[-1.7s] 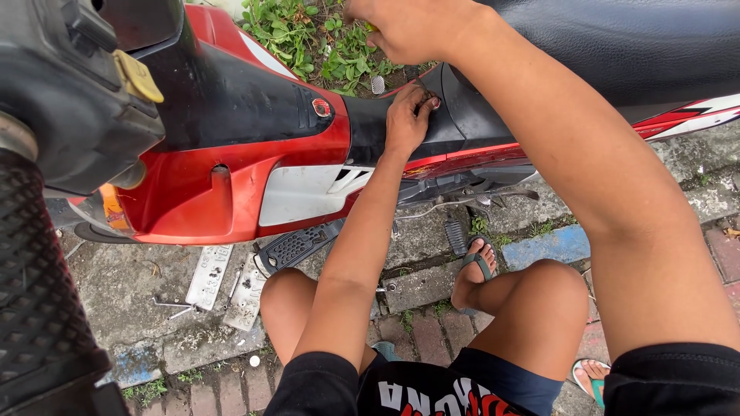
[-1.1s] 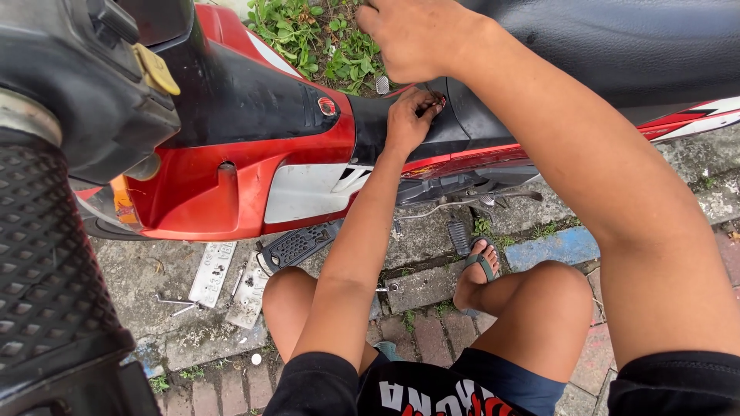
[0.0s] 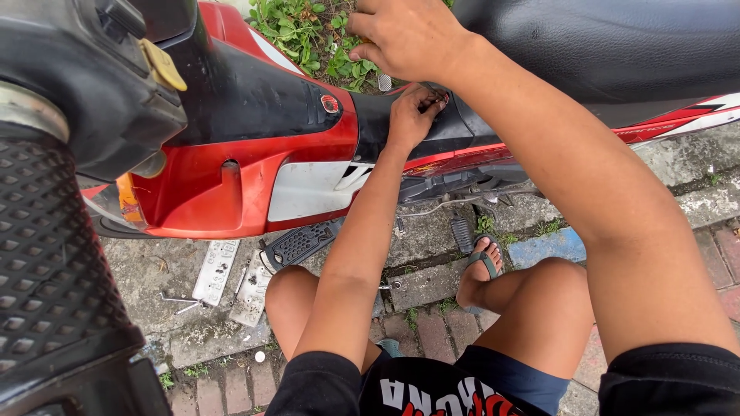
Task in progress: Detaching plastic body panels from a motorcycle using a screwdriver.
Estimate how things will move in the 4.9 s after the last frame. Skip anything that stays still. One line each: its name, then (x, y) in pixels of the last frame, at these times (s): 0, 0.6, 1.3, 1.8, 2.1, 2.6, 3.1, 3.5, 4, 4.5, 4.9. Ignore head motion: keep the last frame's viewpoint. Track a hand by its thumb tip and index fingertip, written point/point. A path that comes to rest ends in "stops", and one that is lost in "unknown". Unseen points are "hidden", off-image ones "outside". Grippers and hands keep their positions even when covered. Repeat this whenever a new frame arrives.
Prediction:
screwdriver with amber handle: hidden hidden (420, 82) (420, 84) (370, 41) (378, 42) (373, 38) (380, 37) (389, 44) (398, 51) (382, 14)
left hand: (441, 103)/(436, 104) (439, 103)/(439, 98) (439, 104)/(433, 104) (439, 103)/(434, 104) (437, 103)/(431, 104) (438, 103)/(432, 103) (440, 103)/(436, 102) (441, 103)/(433, 105) (443, 96)/(440, 101) (441, 96)/(436, 104) (439, 85)/(438, 94)
right hand: (355, 52)/(353, 29) (371, 45)/(377, 22) (376, 38)/(356, 31) (362, 49)/(358, 48) (377, 42)/(353, 41) (378, 52)/(352, 44) (369, 49)/(352, 26) (388, 43)/(370, 37) (376, 34)/(361, 14) (367, 34)/(366, 13) (366, 24)/(351, 14)

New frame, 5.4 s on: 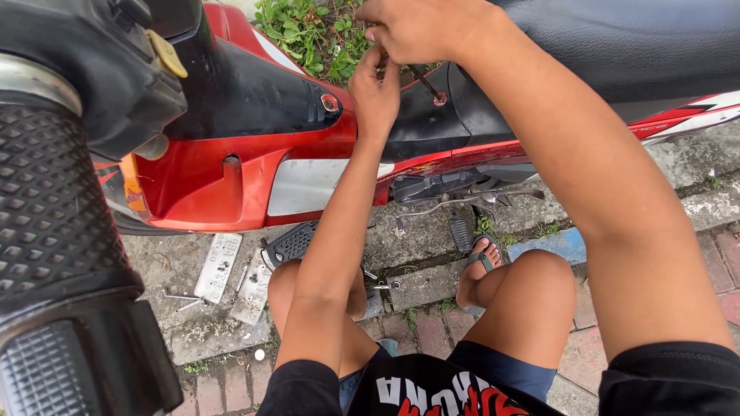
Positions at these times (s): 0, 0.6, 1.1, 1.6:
left hand: (396, 56)/(396, 62) (420, 80)/(417, 76) (441, 111)/(438, 94) (441, 115)/(440, 93)
right hand: (377, 30)/(375, 22) (397, 44)/(384, 33) (406, 49)/(387, 33) (382, 39)/(371, 33)

